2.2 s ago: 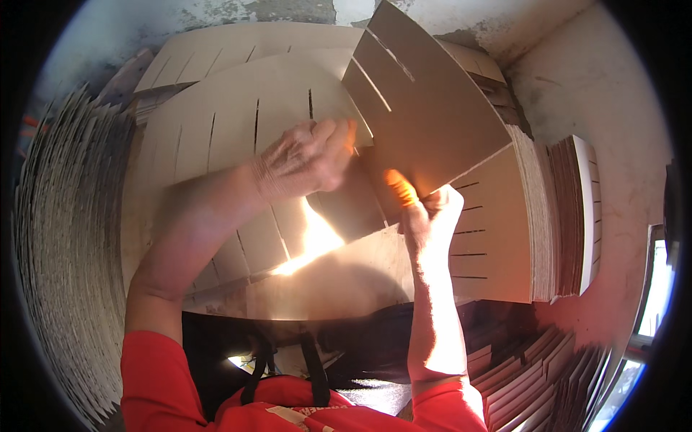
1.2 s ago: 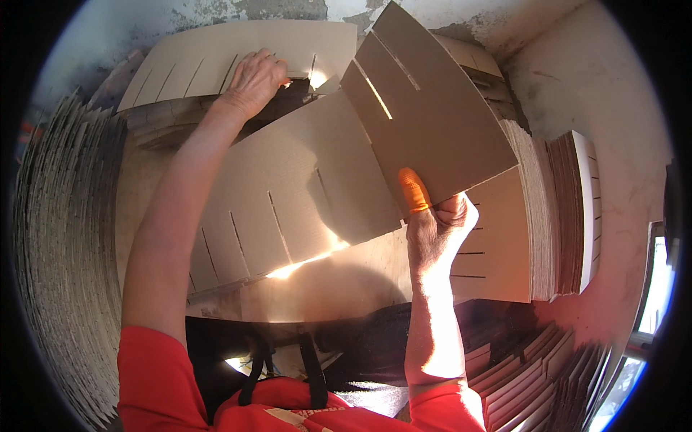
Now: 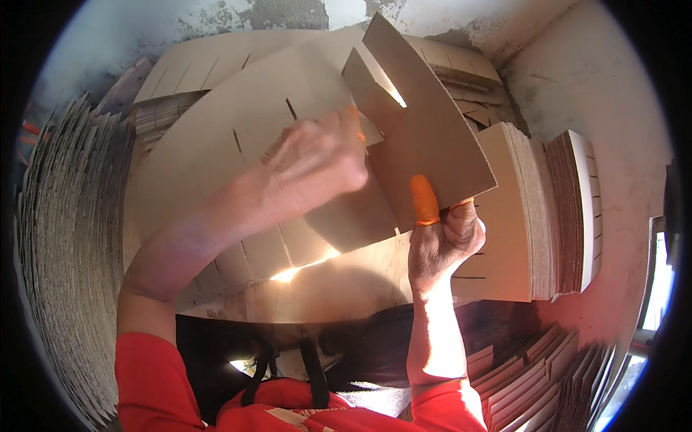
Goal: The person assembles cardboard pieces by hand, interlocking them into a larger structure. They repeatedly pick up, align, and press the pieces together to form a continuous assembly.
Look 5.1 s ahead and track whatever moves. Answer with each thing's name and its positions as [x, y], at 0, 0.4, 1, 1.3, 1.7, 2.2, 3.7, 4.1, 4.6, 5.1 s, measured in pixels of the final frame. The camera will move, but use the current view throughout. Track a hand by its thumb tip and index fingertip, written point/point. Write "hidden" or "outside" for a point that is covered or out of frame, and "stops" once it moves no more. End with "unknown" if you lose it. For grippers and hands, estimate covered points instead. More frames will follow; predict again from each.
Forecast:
interlocked cardboard divider grid: [395, 162] [396, 160] [360, 163] [360, 162] [348, 166] [332, 173] [269, 251] [221, 287] [234, 253] [249, 234]
long slotted cardboard strip: [254, 135] [258, 140] [274, 187] [287, 179] [265, 196] [243, 259] hidden hidden hidden hidden
long slotted cardboard strip: [222, 54] [222, 54] [239, 63] [245, 66] [227, 55] [226, 52] hidden hidden hidden hidden
left hand: [318, 152]/[326, 138] [334, 162]/[336, 154] [283, 85]/[275, 75] [280, 84]/[272, 83] [272, 44]/[283, 28] [270, 48]/[280, 33] [161, 300]/[154, 284] [167, 320]/[124, 284] [134, 299]/[87, 270] [85, 274]/[97, 245]
right hand: [415, 182]/[432, 166] [423, 177]/[434, 177] [420, 179]/[428, 183] [422, 179]/[430, 183] [413, 179]/[424, 178] [399, 190]/[409, 180] [356, 113]/[360, 99] [286, 329]/[311, 285] [431, 281]/[424, 268] [442, 268]/[434, 253]

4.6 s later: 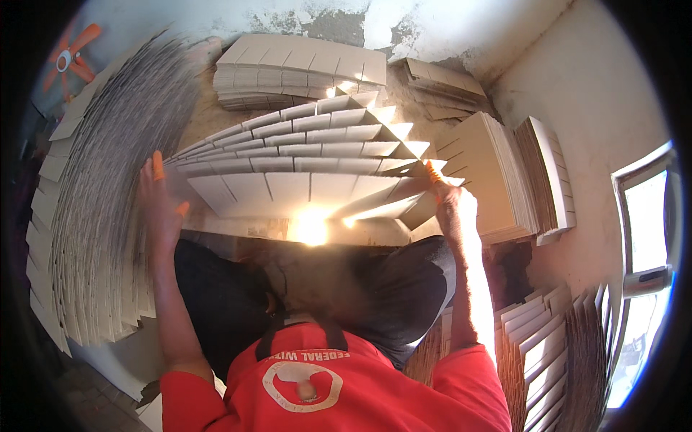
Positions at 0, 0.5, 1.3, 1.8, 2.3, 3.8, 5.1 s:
interlocked cardboard divider grid: [308, 157] [317, 151] [321, 151] [321, 151] [295, 152] [276, 155] [278, 159]
short slotted cardboard sheet: [476, 178] [476, 178] [475, 176] [489, 162] [436, 112] [407, 127] [408, 128]
left hand: [185, 201]/[157, 153] [142, 165]/[153, 157] [142, 153]/[144, 151] [281, 166]/[278, 138] [350, 198]/[351, 187] [331, 149]/[327, 140] [309, 93]/[306, 94]
right hand: [441, 195]/[436, 184] [447, 193]/[440, 183] [497, 197]/[511, 182] [524, 173]/[533, 168] [496, 123]/[496, 74] [450, 147]/[453, 104] [462, 159]/[465, 114]

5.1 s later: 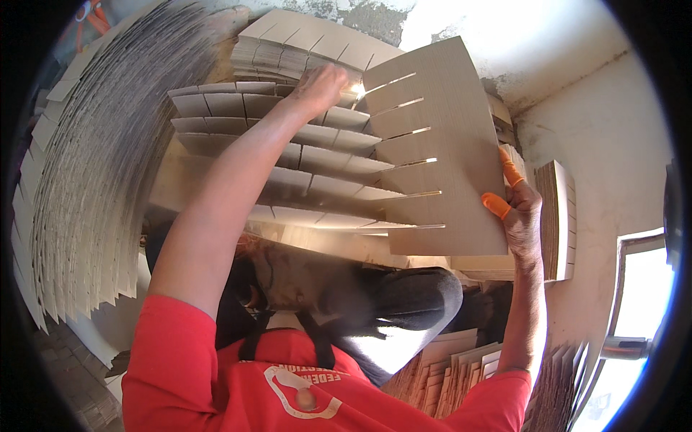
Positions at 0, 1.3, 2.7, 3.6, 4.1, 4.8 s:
short slotted cardboard sheet: [435, 151] [427, 155] [401, 149] [405, 156] [407, 156] [402, 152]
left hand: [334, 88]/[330, 89] [335, 87]/[335, 85] [361, 217]/[362, 211] [364, 215]/[351, 213] stops
right hand: [485, 200]/[499, 152] [472, 187]/[479, 135] [421, 220]/[434, 153] [439, 226]/[443, 164] [443, 220]/[450, 158] [433, 225]/[439, 166]

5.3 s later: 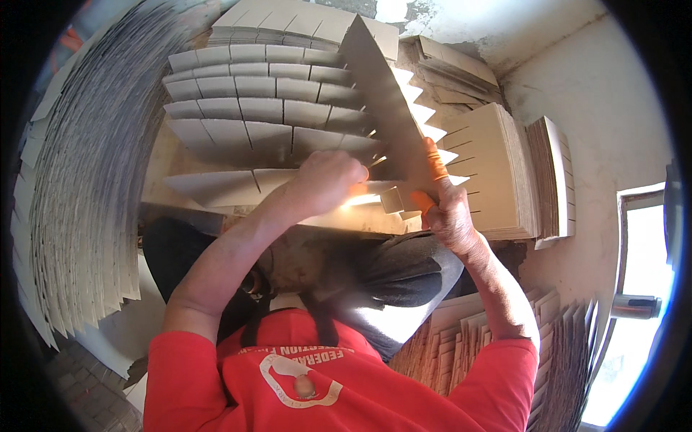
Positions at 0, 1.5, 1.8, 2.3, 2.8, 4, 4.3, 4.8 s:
interlocked cardboard divider grid: [281, 121] [314, 123] [318, 123] [320, 121] [318, 124] [311, 120] [311, 120] [270, 115]
short slotted cardboard sheet: [387, 113] [377, 124] [379, 128] [378, 122] [374, 113] [381, 117] stops
short slotted cardboard sheet: [483, 171] [483, 171] [483, 171] [483, 171] [483, 171] [489, 153] [550, 111] [413, 88]
left hand: [361, 188]/[350, 180] [332, 158]/[346, 144] [338, 163]/[351, 149] [354, 174]/[367, 151] [390, 181]/[402, 145] [350, 230]/[351, 209] [352, 234]/[358, 218] [327, 173]/[326, 147]
right hand: [425, 198]/[427, 140] [383, 198]/[382, 204] [394, 222]/[394, 218] [386, 212]/[393, 202] [373, 231]/[381, 225] [511, 184]/[518, 183] [556, 167]/[567, 157] [478, 124]/[487, 65]

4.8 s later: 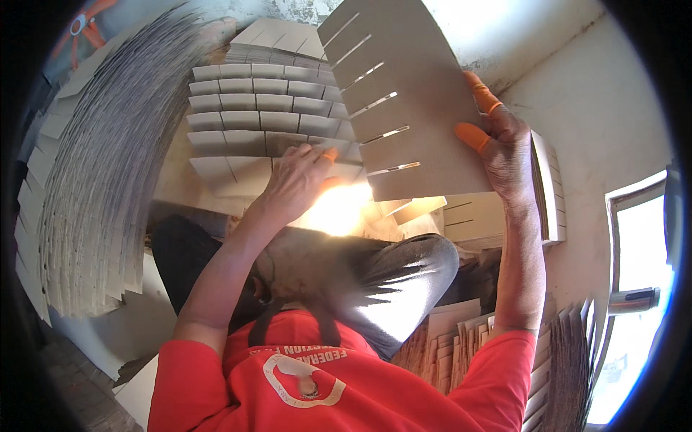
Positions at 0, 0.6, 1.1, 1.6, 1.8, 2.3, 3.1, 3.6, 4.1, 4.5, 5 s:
interlocked cardboard divider grid: [283, 127] [282, 126] [278, 128] [282, 125] [281, 126] [301, 126] [343, 132] [342, 132] [290, 128] [278, 126] [272, 124]
short slotted cardboard sheet: [409, 103] [400, 100] [381, 107] [350, 110] [348, 111] [341, 115] [354, 127] stops
short slotted cardboard sheet: [474, 216] [474, 216] [474, 216] [474, 216] [474, 216] [474, 216] [474, 216] [491, 172] [401, 88] [346, 84] [335, 91]
left hand: [335, 178]/[335, 154] [327, 170]/[334, 164] [331, 171]/[336, 165] [333, 168]/[336, 165] [334, 169]/[336, 167] [337, 170]/[339, 165] [349, 189]/[369, 143] [295, 166]/[294, 128] [294, 168]/[295, 152] stops
right hand: [462, 130]/[468, 81] [447, 120]/[452, 74] [423, 128]/[428, 84] [382, 140]/[383, 91] [383, 144]/[381, 87] [375, 171]/[362, 124] [495, 205]/[508, 193] [517, 188]/[521, 186] [470, 113]/[480, 71] [417, 96]/[418, 55] [389, 107]/[388, 67]

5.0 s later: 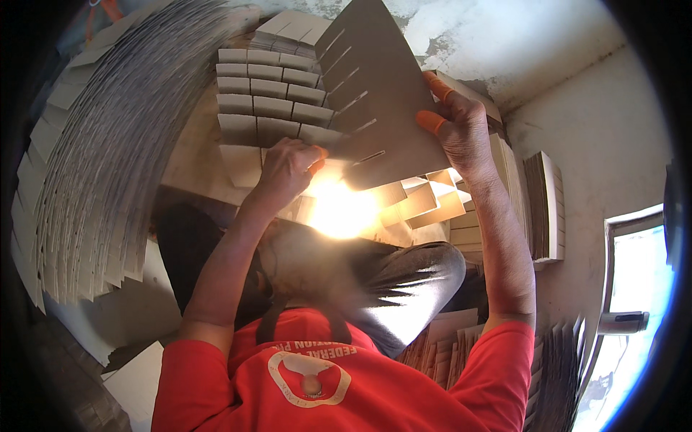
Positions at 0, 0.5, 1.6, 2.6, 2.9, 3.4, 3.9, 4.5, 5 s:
interlocked cardboard divider grid: [297, 119] [293, 116] [357, 131] [352, 134] [352, 134] [292, 119] [287, 119] [286, 120] [299, 126]
short slotted cardboard sheet: [381, 97] [364, 101] [344, 128] [344, 128] [344, 128] hidden hidden hidden hidden
short slotted cardboard sheet: [467, 227] [467, 227] [467, 227] [518, 190] [565, 159] [375, 83] [342, 77] [319, 90] [301, 96]
left hand: [321, 163]/[324, 154] [322, 163]/[323, 154] [342, 187]/[371, 152] [280, 153]/[279, 119] [278, 152]/[278, 124] [288, 153]/[288, 143] stops
right hand: [422, 117]/[424, 78] [402, 120]/[399, 84] [493, 192]/[504, 179] [529, 200]/[531, 199] [551, 179]/[553, 178] [443, 105]/[447, 62] [409, 96]/[412, 51] [378, 113]/[375, 71] [339, 137]/[328, 91]

